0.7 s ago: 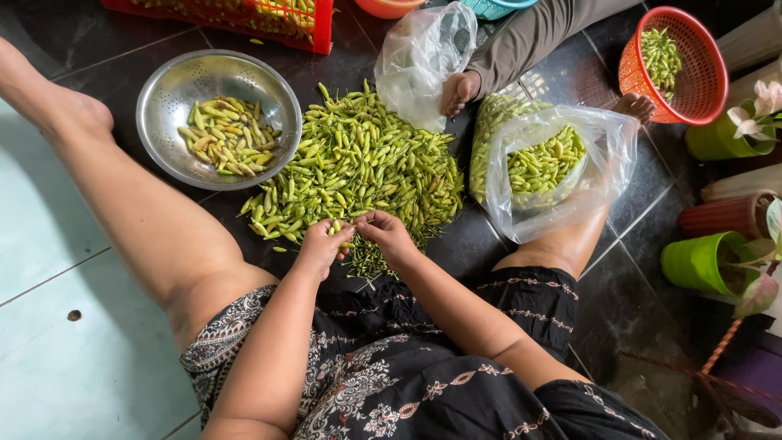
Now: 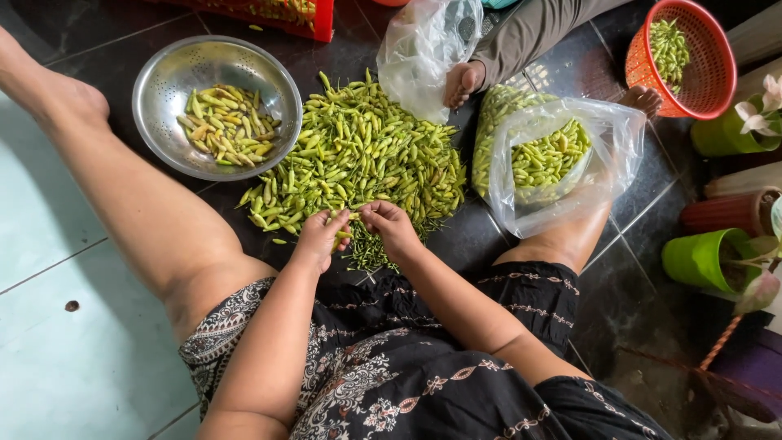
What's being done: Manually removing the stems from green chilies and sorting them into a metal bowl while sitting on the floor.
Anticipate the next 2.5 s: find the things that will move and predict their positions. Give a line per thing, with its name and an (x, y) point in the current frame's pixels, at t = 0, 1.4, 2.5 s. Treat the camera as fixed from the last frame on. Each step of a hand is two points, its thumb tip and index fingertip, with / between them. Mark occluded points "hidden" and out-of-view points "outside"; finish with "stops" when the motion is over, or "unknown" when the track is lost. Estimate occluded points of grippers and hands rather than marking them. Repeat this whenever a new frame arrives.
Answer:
left hand: (348, 210)/(346, 216) (351, 223)/(345, 221) (335, 209)/(338, 203)
right hand: (362, 211)/(359, 208) (365, 216)/(369, 223) (524, 363)/(552, 335)

